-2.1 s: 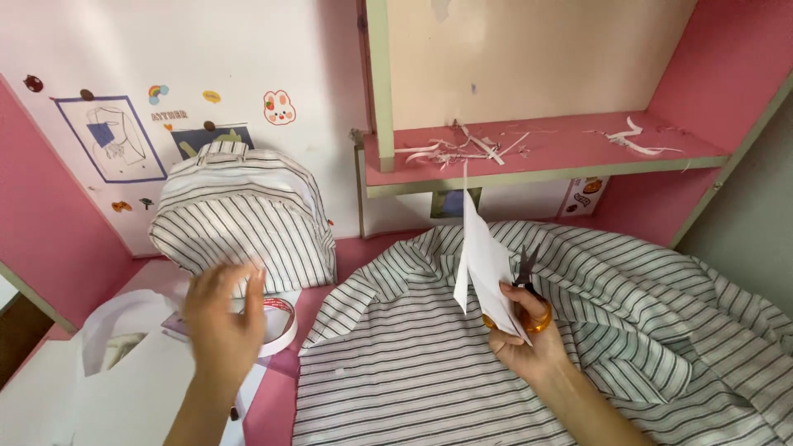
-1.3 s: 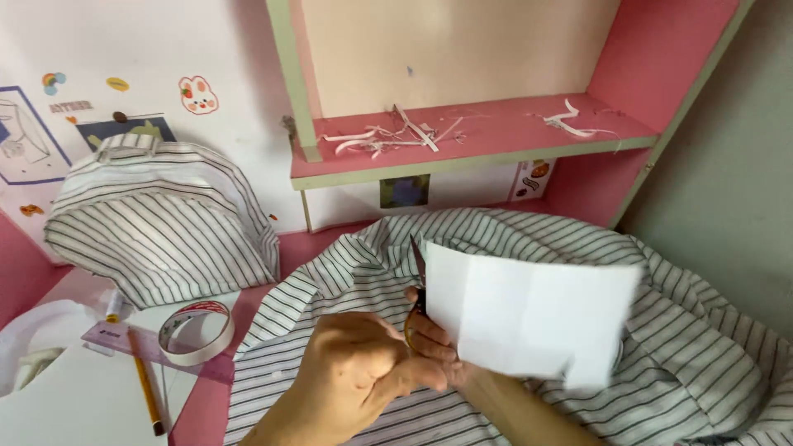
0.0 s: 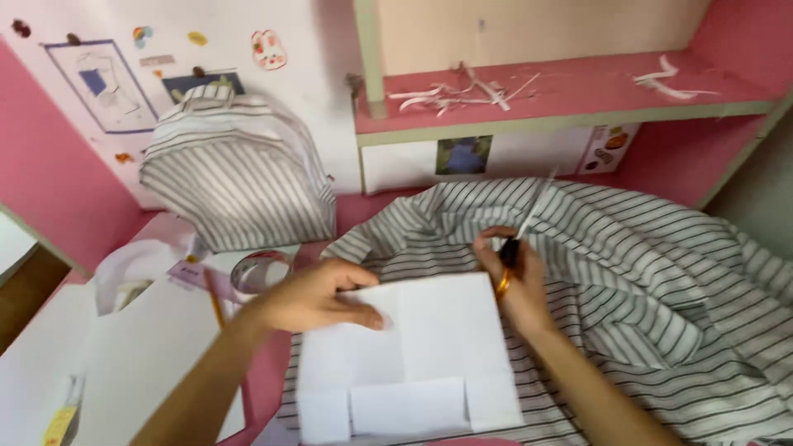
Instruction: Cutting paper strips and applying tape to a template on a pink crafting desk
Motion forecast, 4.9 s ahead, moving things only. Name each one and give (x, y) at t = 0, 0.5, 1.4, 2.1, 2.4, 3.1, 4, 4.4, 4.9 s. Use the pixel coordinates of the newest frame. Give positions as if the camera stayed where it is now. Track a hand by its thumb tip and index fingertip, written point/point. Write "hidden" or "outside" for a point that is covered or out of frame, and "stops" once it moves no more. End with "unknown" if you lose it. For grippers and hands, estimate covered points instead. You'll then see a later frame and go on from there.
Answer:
orange-handled scissors: (512, 247) (474, 265) (447, 286) (473, 273) (465, 298) (455, 285) (459, 279) stops
white paper template: (406, 357) (398, 373) (385, 374) stops
white tape roll: (261, 275) (261, 275) (376, 311) (403, 305) (397, 326) (408, 317) (415, 314) stops
left hand: (379, 320)/(390, 300) (376, 386)/(390, 344) (376, 324)/(383, 320) (362, 300)/(363, 324) (383, 316)/(384, 332) (387, 317)/(394, 315) (389, 324)/(384, 303) stops
right hand: (471, 239)/(476, 232) (444, 289)/(478, 248) (423, 326)/(428, 276) (431, 307)/(447, 271) (430, 318)/(434, 296) (428, 322)/(427, 290) (430, 306)/(437, 305) stops

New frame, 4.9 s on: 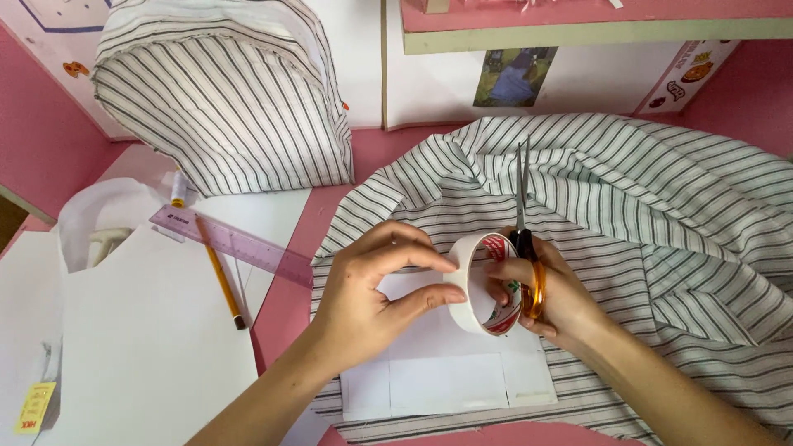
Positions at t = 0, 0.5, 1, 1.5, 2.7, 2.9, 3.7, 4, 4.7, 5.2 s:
orange-handled scissors: (523, 237) (533, 244) (609, 425) outside outside outside outside outside (680, 356) (660, 341)
white tape roll: (484, 282) (511, 294) (548, 390) outside (556, 442) (557, 441) (586, 395) (548, 399) (525, 383) (516, 375)
left hand: (463, 296)/(453, 268) (465, 319)/(460, 303) (510, 405)/(479, 361) (518, 374)/(512, 374) (504, 349)/(513, 353) (503, 350)/(511, 352) outside/(572, 331) (550, 416)/(540, 335) (536, 389)/(518, 323) (527, 381)/(519, 321)
right hand: (488, 267)/(488, 263) (499, 271)/(514, 284) outside/(583, 411) outside outside outside outside outside/(638, 412) (694, 408)/(677, 349) (704, 339)/(726, 371)

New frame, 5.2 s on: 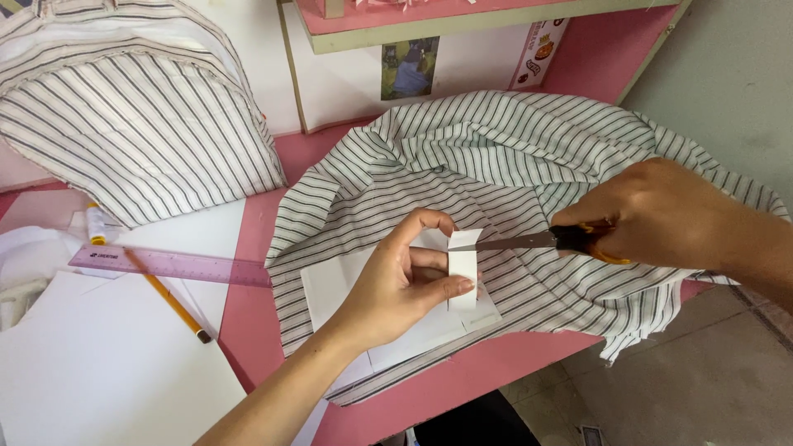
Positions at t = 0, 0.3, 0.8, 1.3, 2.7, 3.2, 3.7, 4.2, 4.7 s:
orange-handled scissors: (555, 238) (552, 195) (448, 166) (437, 161) (401, 235) (403, 233) (406, 201) (406, 203) (412, 187)
white tape roll: (462, 275) (458, 264) (291, 178) (245, 222) stops
small white tape piece: (466, 238) (435, 171) (302, 126) (304, 157) (352, 183) (352, 181) (299, 105) (310, 143) (465, 213)
thin white tape strip: hidden hidden hidden hidden hidden (360, 171) (357, 169) (356, 188) (398, 223)
left hand: (472, 285)/(457, 244) (461, 282)/(434, 191) (308, 178)/(296, 136) (315, 154)/(308, 147) (340, 184)/(346, 185) (341, 182)/(346, 183) (336, 172)/(292, 118) (344, 197)/(309, 153) (436, 274)/(461, 211)
right hand: (581, 228)/(596, 243) (542, 238)/(574, 203) (440, 190)/(450, 167) (419, 180)/(425, 182) (384, 265)/(411, 259) (384, 265)/(422, 252) (397, 226)/(417, 185) (397, 227)/(415, 184) (411, 208)/(418, 175)

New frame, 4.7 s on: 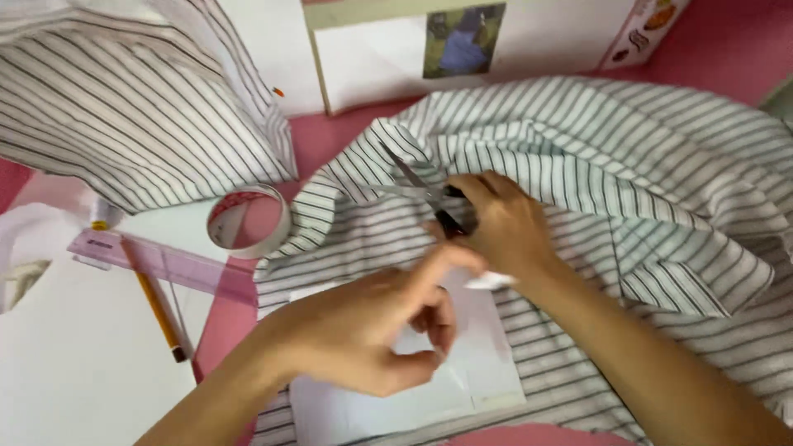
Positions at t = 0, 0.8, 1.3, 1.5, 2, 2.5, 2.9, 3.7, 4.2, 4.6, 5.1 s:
orange-handled scissors: (440, 202) (437, 196) (435, 195) (435, 194) (434, 195) (434, 195) (435, 194) (435, 195) (436, 195) (458, 181) (407, 281)
small white tape piece: (489, 280) (565, 328) (562, 328) (561, 329) (555, 324) (544, 316) (542, 318) (539, 307) (495, 277) (443, 254) (341, 213)
thin white tape strip: (399, 270) (484, 367) (478, 361) (479, 359) (486, 370) (483, 369) (483, 369) hidden hidden hidden hidden
left hand: (432, 362)/(483, 278) (482, 378)/(555, 326) (476, 375)/(551, 327) (473, 374)/(549, 326) (476, 372)/(542, 322) (478, 377)/(534, 317) (481, 387)/(533, 322) (467, 394)/(524, 312) (479, 365)/(488, 286) (436, 266)/(434, 262) (329, 219)/(335, 219)
right hand: (434, 228)/(449, 187) (434, 221)/(446, 184) (432, 224)/(448, 183) (434, 222)/(448, 183) (431, 225)/(449, 185) (436, 222)/(447, 184) (433, 224)/(449, 184) (435, 226)/(449, 184) (428, 225)/(449, 182) (443, 211)/(461, 180) (385, 329)/(396, 309)

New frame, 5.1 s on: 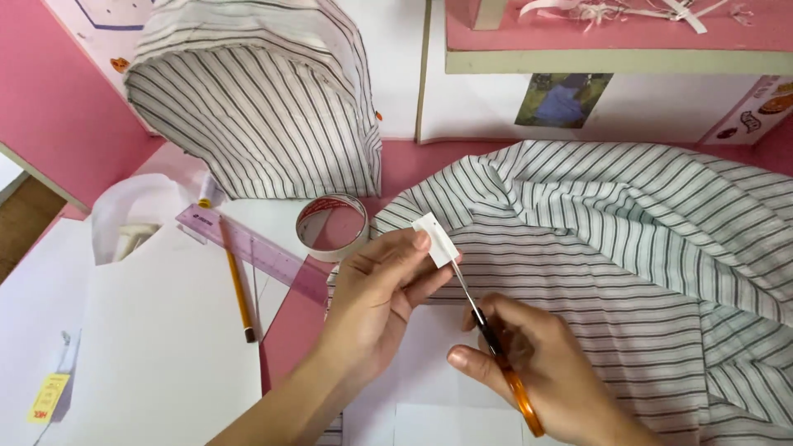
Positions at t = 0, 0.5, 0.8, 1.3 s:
right hand: (450, 358)/(462, 341) (447, 354)/(484, 355) (445, 355)/(492, 359) (443, 357)/(497, 366)

